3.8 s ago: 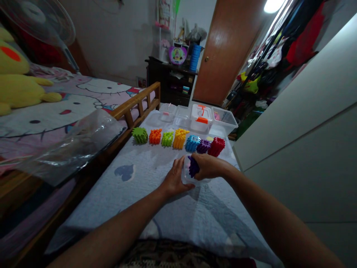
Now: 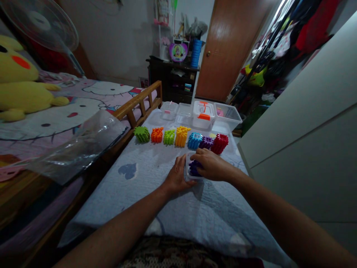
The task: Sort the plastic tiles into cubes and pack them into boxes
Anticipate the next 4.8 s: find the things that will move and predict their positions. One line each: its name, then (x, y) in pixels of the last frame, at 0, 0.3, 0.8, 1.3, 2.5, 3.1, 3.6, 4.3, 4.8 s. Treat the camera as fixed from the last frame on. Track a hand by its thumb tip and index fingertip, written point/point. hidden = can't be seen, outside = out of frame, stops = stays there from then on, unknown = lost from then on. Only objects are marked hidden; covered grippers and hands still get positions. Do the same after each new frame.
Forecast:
dark violet tile stack: (195, 168) (193, 168) (194, 168) (193, 169) (196, 169) (215, 171) (238, 163) (238, 162) (237, 154)
small square clear container: (197, 168) (197, 168) (196, 168) (196, 168) (199, 168) (219, 171) (241, 163) (241, 161) (240, 152)
left hand: (198, 183)/(191, 154) (198, 182)/(192, 155) (198, 183)/(190, 154) (199, 183)/(191, 155) (196, 182)/(189, 154) (212, 183)/(208, 156) (234, 180)/(232, 158) (231, 181)/(231, 160) (235, 176)/(232, 153)
right hand: (197, 167)/(192, 162) (192, 169)/(191, 164) (201, 163)/(195, 163) (195, 166)/(194, 168) (204, 180)/(209, 157) (222, 184)/(225, 162) (244, 171)/(247, 157) (240, 172)/(245, 159) (241, 162)/(245, 151)

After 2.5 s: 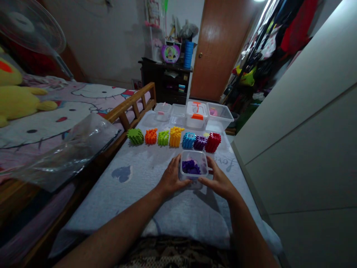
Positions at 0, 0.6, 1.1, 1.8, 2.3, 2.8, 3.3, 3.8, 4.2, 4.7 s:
dark violet tile stack: (191, 167) (209, 169) (230, 160) (231, 159) (230, 151) (229, 149) (227, 145) stops
small square clear container: (194, 167) (212, 169) (233, 159) (233, 158) (232, 150) (231, 147) (229, 143) stops
left hand: (191, 181)/(183, 154) (206, 180)/(201, 155) (227, 176)/(224, 155) (224, 178)/(224, 157) (228, 173)/(225, 151) (229, 174)/(225, 152) (229, 171)/(226, 151) (224, 175)/(230, 161) (193, 165)/(200, 161) (171, 140)/(176, 137)
right hand: (198, 178)/(203, 156) (215, 181)/(218, 160) (236, 168)/(238, 154) (233, 169)/(237, 156) (234, 159)/(237, 148) (231, 157)/(236, 146) (231, 154)/(234, 142) (232, 152)/(236, 145) (207, 160)/(204, 159) (182, 162)/(179, 162)

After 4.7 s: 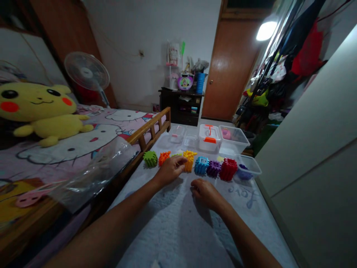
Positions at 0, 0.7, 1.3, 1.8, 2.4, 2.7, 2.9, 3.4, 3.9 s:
clear box with pink latches: (177, 136) (178, 135) (180, 135) (182, 133) (195, 203) stops
clear lid with handle: (177, 130) (179, 130) (180, 130) (182, 126) (195, 198) stops
left hand: (184, 166)/(189, 162) (181, 130)/(179, 128) (175, 135)/(178, 131) (172, 142)/(181, 132) (179, 208)/(191, 202) (184, 192)/(183, 179) (183, 190)/(181, 183) (179, 187)/(182, 183) (182, 188)/(182, 184)
right hand: (195, 190)/(191, 190) (190, 143)/(185, 140) (191, 145)/(185, 142) (195, 127)/(195, 127) (208, 187)/(207, 193) (211, 189)/(212, 194) (210, 189)/(207, 187) stops

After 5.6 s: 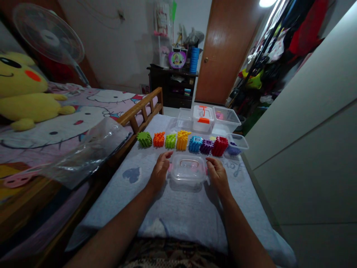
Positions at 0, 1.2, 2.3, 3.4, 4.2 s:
clear lid with handle: (188, 166) (169, 153) (160, 162) stops
left hand: (168, 159)/(173, 153) (165, 157)/(166, 158) (185, 174)/(182, 157) (183, 179)/(179, 157) (182, 177)/(180, 158)

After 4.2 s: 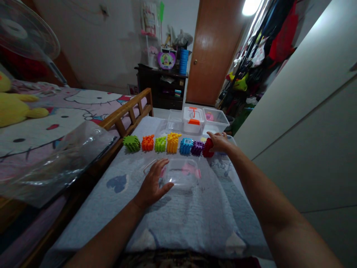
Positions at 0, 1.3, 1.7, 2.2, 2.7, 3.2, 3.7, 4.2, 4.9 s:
red tile stack: (209, 143) (175, 170) (179, 169) (174, 174) stops
left hand: (172, 182)/(169, 162) (176, 187)/(169, 160) (177, 191)/(171, 163) (182, 191)/(175, 169) (178, 186)/(175, 169) (179, 186)/(176, 171) (175, 186)/(175, 179) (164, 187)/(171, 180) (164, 186)/(171, 180)
right hand: (210, 151)/(206, 134) (175, 181)/(175, 170) (180, 180)/(178, 169) (172, 181)/(177, 176) (172, 176)/(179, 173) (178, 177)/(179, 172) (191, 163)/(188, 161) (208, 155)/(204, 137) (206, 153)/(203, 137)

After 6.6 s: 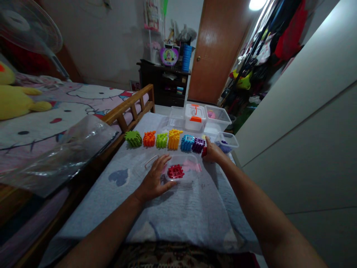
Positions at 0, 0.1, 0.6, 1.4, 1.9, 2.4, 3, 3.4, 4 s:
red tile stack: (205, 152) (205, 152) (206, 152) (188, 165) (185, 169) (185, 171) (186, 171) (186, 172) hidden
right hand: (205, 157)/(206, 137) (205, 158)/(206, 136) (206, 158)/(206, 138) (192, 170)/(183, 160) (186, 169)/(180, 164) (184, 171)/(179, 165) (186, 172)/(181, 165) (181, 170)/(175, 162) (178, 170)/(168, 157)

